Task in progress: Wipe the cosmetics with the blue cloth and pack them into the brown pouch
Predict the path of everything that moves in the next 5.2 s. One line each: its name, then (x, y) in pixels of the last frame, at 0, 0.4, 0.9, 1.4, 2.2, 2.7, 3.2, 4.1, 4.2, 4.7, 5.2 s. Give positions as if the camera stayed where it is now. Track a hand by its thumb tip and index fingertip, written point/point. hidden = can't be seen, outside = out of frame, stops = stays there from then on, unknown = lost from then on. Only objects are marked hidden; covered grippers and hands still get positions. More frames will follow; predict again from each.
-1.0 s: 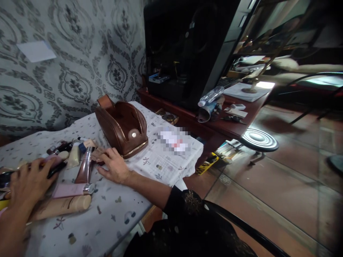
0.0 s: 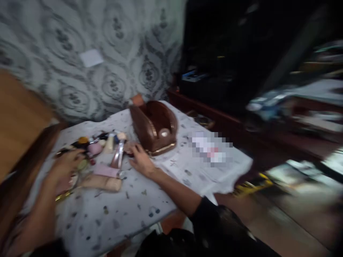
red jar with rose-gold lid: (129, 148) (127, 151) (126, 150) (121, 145) stops
large beige tube: (102, 183) (102, 183) (102, 183) (102, 183) (88, 151) (70, 145) (61, 153) stops
pink tube with silver cap: (107, 171) (107, 171) (107, 171) (107, 171) (90, 143) hidden hidden (91, 148) stops
round pink compact: (65, 182) (65, 182) (65, 182) (65, 182) (65, 182) (65, 182) (65, 182) (62, 180) (64, 180) (68, 161) (69, 161)
lilac-pink cosmetic packet: hidden (38, 190) (38, 190) (38, 190) (38, 190) hidden hidden (37, 193) (38, 192) (40, 166) (40, 171)
left hand: (85, 153)/(88, 153) (124, 163)/(126, 147) (128, 157)/(129, 145) (116, 163)/(114, 143) (86, 156)/(88, 146) (68, 150)/(69, 143) (81, 157)/(81, 144) (84, 187)/(74, 173) (74, 194)/(60, 182) (77, 163)/(70, 155) (76, 170)/(71, 160)
right hand: (130, 161)/(127, 148) (130, 158)/(127, 144) (129, 155)/(128, 142) (128, 158)/(126, 143) (127, 159)/(124, 149) (127, 159)/(123, 150) (127, 160)/(124, 153) (126, 161)/(123, 157) stops

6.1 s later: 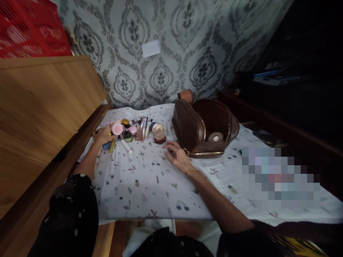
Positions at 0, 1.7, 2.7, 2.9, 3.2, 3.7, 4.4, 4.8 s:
blue cloth: hidden (126, 136) (149, 151) (149, 151) (148, 151) (146, 141) (155, 140) (150, 148)
left hand: (115, 134)/(110, 125) (119, 121)/(121, 122) (152, 152)/(148, 152) (153, 152)/(148, 151) (152, 151)/(148, 152) (149, 133)/(148, 132) (161, 142)/(158, 131) (159, 142)/(154, 134)
right hand: (165, 153)/(161, 149) (163, 155)/(161, 149) (163, 152)/(165, 141) (159, 147)/(165, 137) (157, 144)/(165, 132) (160, 144)/(162, 136) (166, 144)/(166, 134) (158, 148)/(160, 133)

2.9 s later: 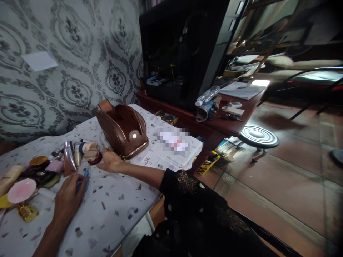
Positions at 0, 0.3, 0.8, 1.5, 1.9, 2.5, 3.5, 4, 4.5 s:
red jar with rose-gold lid: (93, 156) (94, 155) (95, 155) (97, 157) (92, 161) (95, 163) stops
blue cloth: (83, 180) (83, 181) (75, 171) (88, 162) (84, 176) (85, 176) (77, 190) (68, 177) (82, 171)
left hand: (87, 179)/(83, 181) (86, 179)/(83, 181) (73, 161)/(74, 159) (96, 161)/(89, 151) (90, 164)/(84, 157) (93, 178)/(82, 167) (77, 177)/(81, 171) (67, 169)/(64, 177) (82, 171)/(85, 167)
right hand: (95, 168)/(99, 154) (93, 166)/(98, 148) (98, 163)/(97, 153) (103, 160)/(100, 150) (94, 170)/(91, 152) (92, 173)/(92, 159) (91, 171)/(93, 157) (93, 170)/(93, 157) (92, 174)/(90, 159)

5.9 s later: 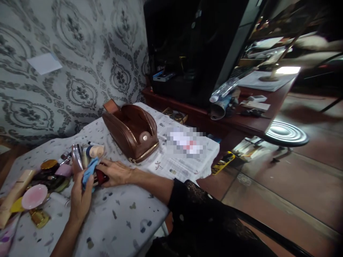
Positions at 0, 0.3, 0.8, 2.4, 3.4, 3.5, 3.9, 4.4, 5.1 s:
blue cloth: (90, 172) (88, 172) (88, 173) hidden (87, 177) (87, 178) (87, 182) (89, 183) (90, 179)
right hand: (100, 187)/(94, 169) (99, 187)/(93, 169) (97, 185)/(92, 167) (96, 186)/(93, 168) (93, 180)/(95, 170) (93, 182)/(95, 168) (100, 184)/(95, 164) (101, 188)/(95, 167) (99, 180)/(99, 164)

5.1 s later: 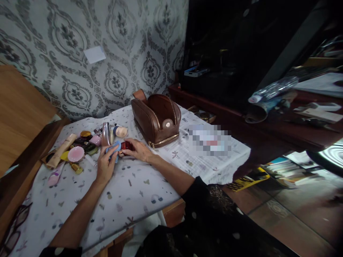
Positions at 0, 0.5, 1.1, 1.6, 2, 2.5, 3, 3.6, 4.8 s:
blue cloth: (116, 148) (115, 149) (115, 150) (117, 149) (118, 148) (117, 149) (115, 148) (117, 158) (114, 152)
right hand: (122, 152)/(123, 140) (125, 158)/(124, 140) (123, 155)/(127, 144) (125, 156)/(125, 143) (125, 151)/(127, 142) (127, 143)/(126, 145) (125, 149)/(122, 150) (124, 152)/(124, 142) (122, 161)/(118, 141)

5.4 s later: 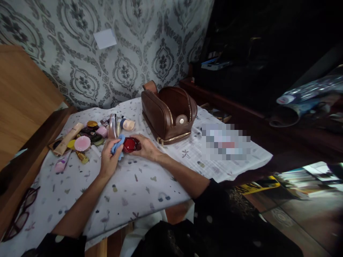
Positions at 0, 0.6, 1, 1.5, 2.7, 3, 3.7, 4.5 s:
left hand: (122, 145)/(121, 141) (125, 147)/(123, 137) (124, 146)/(124, 140) (128, 149)/(124, 139) (128, 149)/(125, 140) (126, 147)/(125, 141) (127, 149)/(124, 140) (123, 146)/(123, 142)

